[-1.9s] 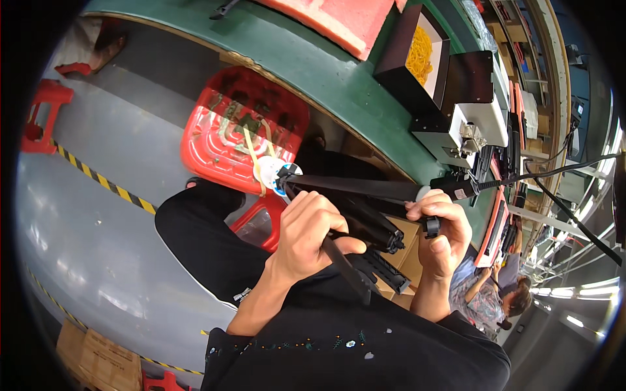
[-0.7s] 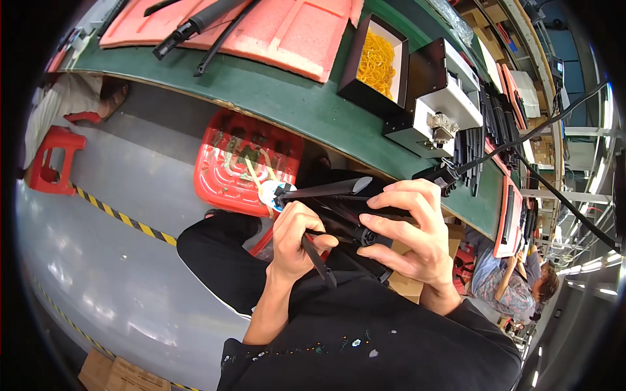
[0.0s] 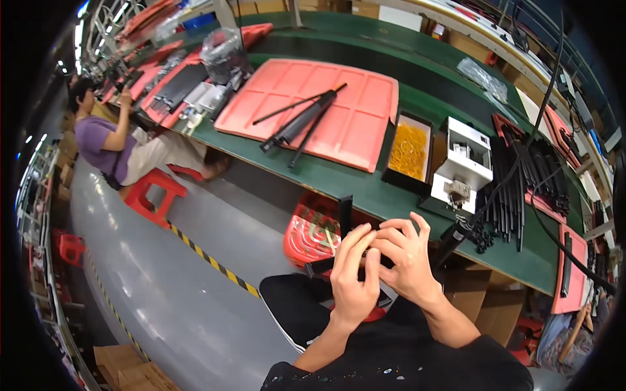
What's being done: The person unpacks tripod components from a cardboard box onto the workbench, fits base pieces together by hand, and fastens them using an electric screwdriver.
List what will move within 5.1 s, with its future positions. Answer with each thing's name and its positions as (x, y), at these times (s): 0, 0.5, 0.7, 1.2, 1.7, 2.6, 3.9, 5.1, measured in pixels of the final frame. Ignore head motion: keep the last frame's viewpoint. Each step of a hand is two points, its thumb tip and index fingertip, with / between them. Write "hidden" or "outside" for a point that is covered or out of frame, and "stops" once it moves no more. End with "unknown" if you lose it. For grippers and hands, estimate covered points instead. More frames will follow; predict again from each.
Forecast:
black folding tripod base: (347, 256) (356, 256) (355, 252) (352, 254) (352, 250) (358, 252) (358, 247) (351, 255)
black electric screwdriver: (448, 243) (448, 243) (447, 239) (445, 254) (513, 213) (505, 168) (496, 172) (431, 216)
small black plastic cap: (369, 257) (355, 247) (355, 243) (354, 247) (343, 248) (348, 250) (370, 242) (362, 249)
left hand: (375, 253)/(374, 234) (363, 245)/(359, 233) (364, 242)/(360, 230) (362, 247)/(357, 233) (354, 248)/(347, 235) (357, 254)/(349, 237) (379, 247)/(371, 233) (376, 254)/(364, 238)
right hand: (371, 259)/(372, 244) (450, 247)/(473, 237) (433, 247)/(456, 236) (426, 263)/(439, 242) (521, 211)/(508, 186) (505, 151)/(493, 148) (505, 151)/(495, 139) (460, 230)/(408, 165)

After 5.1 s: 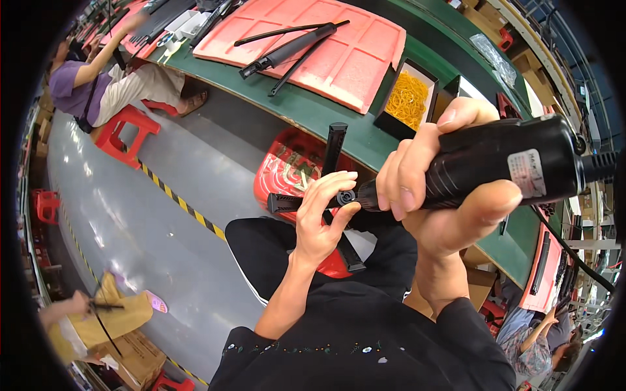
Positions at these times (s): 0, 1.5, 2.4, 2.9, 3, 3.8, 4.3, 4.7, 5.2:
black folding tripod base: (333, 203) (336, 200) (339, 202) (329, 202) (330, 201) (329, 202) (342, 199) (340, 196) (340, 193)
black electric screwdriver: (479, 166) (523, 150) (523, 169) (545, 191) (551, 199) (548, 209) (548, 191) (530, 178) (531, 198)
left hand: (361, 206)/(350, 185) (349, 204)/(340, 184) (359, 203)/(353, 183) (356, 205)/(345, 184) (357, 205)/(345, 184) (352, 200)/(346, 180) (341, 184)/(337, 171) (340, 188)/(335, 169) (342, 193)/(336, 169)
right hand: (531, 196)/(437, 97) (533, 137)/(515, 124) (557, 166)/(518, 133) (478, 190)/(426, 101) (487, 191)/(429, 99) (469, 194)/(437, 111) (541, 164)/(527, 150) (508, 150)/(501, 143) (504, 172)/(502, 162)

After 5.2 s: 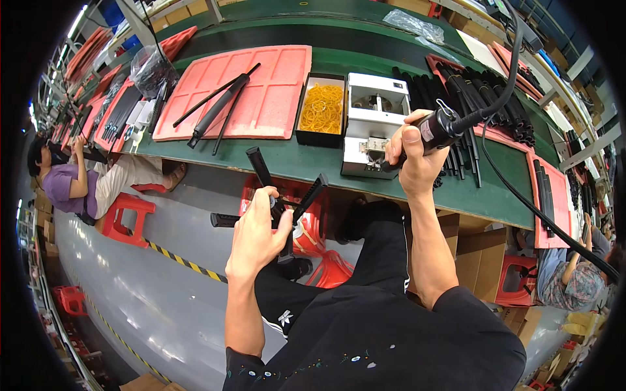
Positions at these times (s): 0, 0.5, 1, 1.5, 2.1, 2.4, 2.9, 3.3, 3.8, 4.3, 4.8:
black folding tripod base: (281, 212) (266, 218) (166, 75) (192, 95) stops
black electric screwdriver: (423, 137) (485, 155) (466, 171) (405, 173) (377, 185) stops
black center column tube: hidden hidden hidden hidden hidden (450, 129) (434, 151) (380, 225) (378, 232) (381, 231) (387, 231)
left hand: (284, 212)/(272, 194) (261, 240)/(252, 200) (160, 97)/(147, 93) (160, 143)/(161, 137) (213, 227)/(214, 222) (232, 245)/(233, 239) (306, 233)/(307, 217) (369, 200)/(367, 169) (350, 193)/(364, 173) (349, 191)/(366, 172) (356, 197)/(375, 177)
right hand: (403, 129)/(407, 120) (529, 160)/(488, 118) (487, 161)/(457, 147) (380, 181)/(390, 179) (398, 181)/(406, 179) (425, 129)/(439, 129) (422, 211)/(419, 212) (384, 289)/(386, 281) (381, 288)/(393, 275) (384, 283)/(401, 270) (392, 274)/(411, 260)

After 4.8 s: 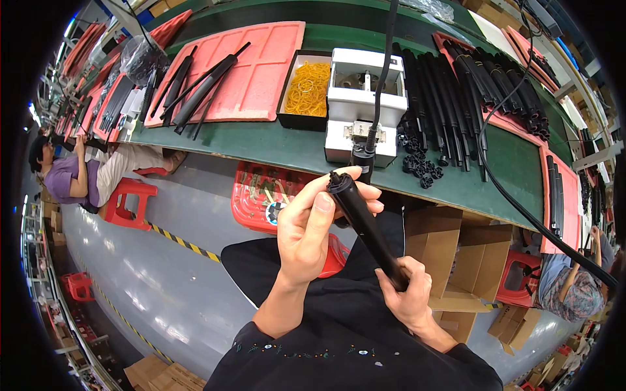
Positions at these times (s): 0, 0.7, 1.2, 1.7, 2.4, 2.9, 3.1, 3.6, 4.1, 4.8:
black center column tube: (369, 231) (372, 243) (371, 248) (464, 176) (474, 82) (516, 144) (482, 214) (380, 239) (394, 252) (321, 217)
black folding tripod base: hidden hidden (482, 69) (482, 69) (482, 69) (495, 85) (471, 146) (321, 207) (338, 218) (267, 210)
yellow rubber band: hidden hidden hidden hidden hidden (492, 77) (467, 125) (326, 209) (264, 98) hidden
left hand: (321, 195)/(352, 169) (318, 205)/(352, 195) (316, 215)/(335, 211) (298, 234)/(313, 228) (276, 242)/(287, 240) (282, 238)/(294, 235) (312, 242)/(321, 233) (317, 223)/(301, 216) (273, 112)/(270, 111) (312, 246)/(304, 211)
right hand: (378, 272)/(399, 261) (378, 271)/(388, 256) (371, 275)/(378, 265) (467, 199)/(474, 194) (480, 98)/(480, 96) (503, 134)/(500, 134) (474, 217)/(464, 204) (365, 279)/(363, 257) (378, 281)/(376, 259) (296, 246)/(289, 205)

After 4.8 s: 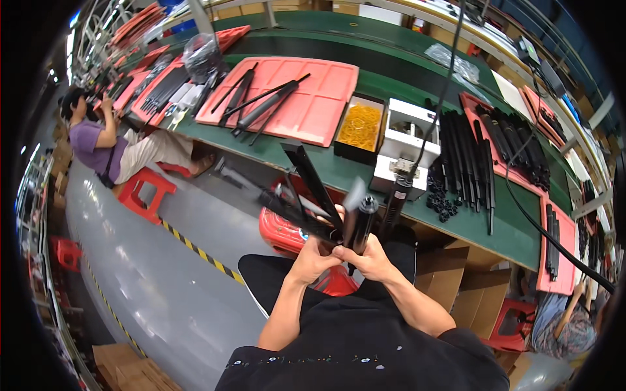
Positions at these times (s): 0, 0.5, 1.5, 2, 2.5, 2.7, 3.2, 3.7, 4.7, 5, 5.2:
black center column tube: (362, 230) (364, 221) (357, 219) (310, 260) (234, 213) (226, 218) (232, 174) (351, 136) (341, 193) (343, 199) (324, 230)
black folding tripod base: (318, 217) (299, 237) (175, 248) (104, 235) (111, 205) (128, 214) (192, 223) (289, 257) (303, 272) (310, 274) (314, 275)
left hand: (345, 257)/(341, 227) (320, 250)/(313, 229) (185, 254)/(178, 246) (86, 238)/(86, 235) (110, 210)/(103, 186) (121, 213)/(122, 201) (190, 209)/(194, 213) (303, 248)/(299, 235) (336, 282)/(326, 274) (338, 284)/(330, 274) (343, 280)/(341, 263)
right hand: (335, 253)/(333, 218) (364, 248)/(360, 226) (371, 236)/(369, 217) (331, 269)/(327, 254) (256, 232)/(249, 207) (255, 227)/(238, 205) (273, 186)/(252, 154) (329, 174)/(323, 139) (355, 170)/(353, 159) (319, 235)/(319, 213) (307, 273)/(303, 257)

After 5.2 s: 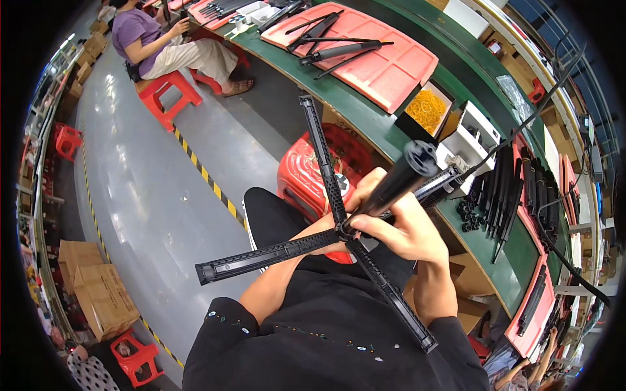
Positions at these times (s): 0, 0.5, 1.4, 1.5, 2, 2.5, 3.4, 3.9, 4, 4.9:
black center column tube: (389, 188) (417, 219) (354, 257) (351, 249) hidden hidden hidden hidden hidden hidden
black folding tripod base: (345, 231) (351, 246) (328, 261) (325, 262) (382, 244) (426, 193) (351, 187) (351, 192) (350, 195) (332, 172)
left hand: (363, 248)/(367, 230) (367, 263)/(368, 250) (341, 280)/(335, 262) (333, 287)/(330, 271) (332, 257)/(338, 240) (390, 201)/(383, 187) (362, 183)/(361, 176) (363, 187)/(358, 175) (365, 188)/(360, 175) (359, 190)/(345, 148)
right hand: (354, 225)/(355, 207) (375, 244)/(381, 225) (348, 305)/(352, 252) (338, 295)/(339, 246) (393, 257)/(396, 211) (507, 194)/(489, 179) (326, 175)/(333, 157) (327, 178)/(341, 169) (329, 177)/(344, 171) (456, 220)/(464, 219)

